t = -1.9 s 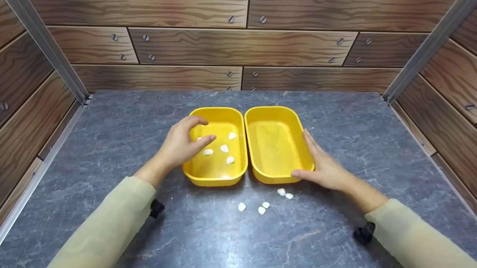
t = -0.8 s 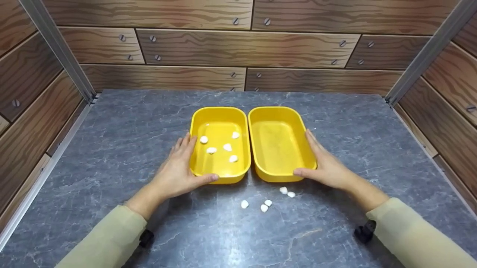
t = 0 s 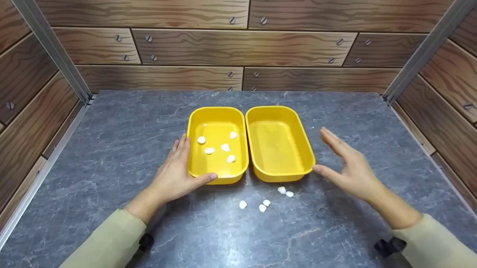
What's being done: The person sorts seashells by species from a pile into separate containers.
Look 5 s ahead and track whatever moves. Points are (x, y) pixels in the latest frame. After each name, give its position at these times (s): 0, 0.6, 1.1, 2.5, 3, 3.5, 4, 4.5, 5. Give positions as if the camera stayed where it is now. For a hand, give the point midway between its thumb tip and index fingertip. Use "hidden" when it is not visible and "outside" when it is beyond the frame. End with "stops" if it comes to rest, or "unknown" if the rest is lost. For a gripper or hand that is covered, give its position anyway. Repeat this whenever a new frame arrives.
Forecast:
small white seashell: (289, 194) (289, 194) (289, 194) (291, 200) (291, 199) (298, 198) (300, 194) (301, 169) (289, 139)
right hand: (321, 153) (307, 190) (298, 199) (296, 202) (296, 199) (298, 196) (303, 191) (306, 169) (294, 142)

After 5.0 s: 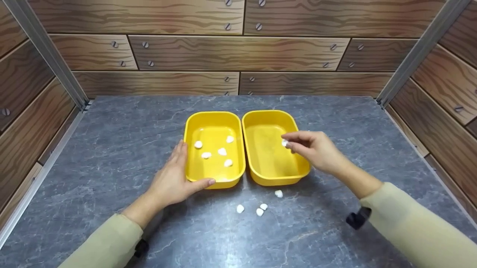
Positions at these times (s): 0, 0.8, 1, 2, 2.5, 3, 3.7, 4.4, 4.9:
small white seashell: (285, 143) (262, 148) stops
small white seashell: (279, 194) (279, 194) (279, 194) (279, 194) (279, 194) (282, 205) (284, 208) stops
right hand: (290, 146) (283, 136) (287, 138) (294, 200) (289, 201) (288, 207) (289, 209) (290, 210) (292, 212)

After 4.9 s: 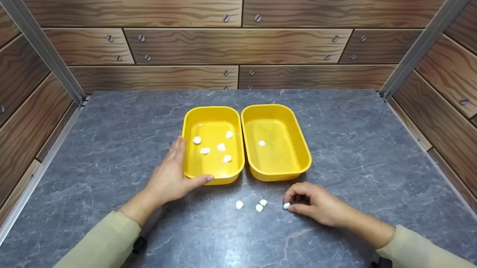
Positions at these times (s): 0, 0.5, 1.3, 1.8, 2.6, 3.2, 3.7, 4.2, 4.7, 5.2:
small white seashell: (286, 205) (287, 206) (283, 149) (273, 136) (254, 159) stops
right hand: (292, 207) (292, 208) (290, 156) (279, 141) (276, 140) (278, 178) (276, 206) (271, 207) (271, 207) (273, 212)

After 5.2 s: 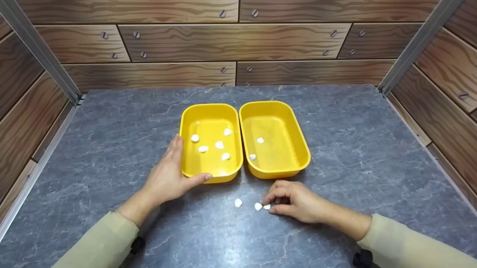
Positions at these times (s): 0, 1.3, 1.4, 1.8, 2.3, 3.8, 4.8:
small white seashell: (267, 207) (270, 204) (270, 204) (272, 196) (277, 143) (269, 137) (269, 137)
right hand: (272, 209) (273, 202) (274, 202) (275, 194) (281, 145) (286, 131) (269, 207)

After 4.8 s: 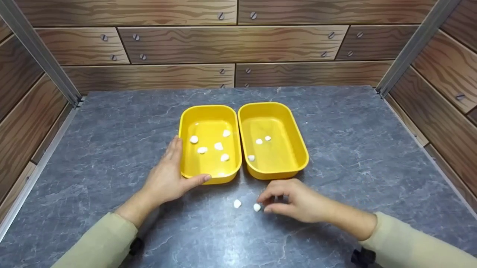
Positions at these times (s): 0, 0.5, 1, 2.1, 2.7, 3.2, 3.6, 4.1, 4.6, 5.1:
small white seashell: (256, 207) (256, 207) (256, 207) (258, 210) (258, 207) (259, 205) (262, 205) (266, 184) (273, 141) (272, 136)
right hand: (268, 207) (264, 210) (263, 210) (264, 211) (264, 208) (265, 206) (265, 204) (270, 184) (276, 142) (276, 137)

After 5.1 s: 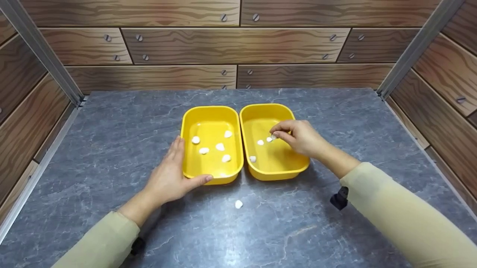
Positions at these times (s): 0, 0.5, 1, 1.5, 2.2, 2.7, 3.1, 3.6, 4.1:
small white seashell: (274, 137) (272, 157) stops
right hand: (278, 138) (281, 135) (266, 158) (247, 197) (246, 205) (245, 207) (246, 209) (246, 208) (246, 204)

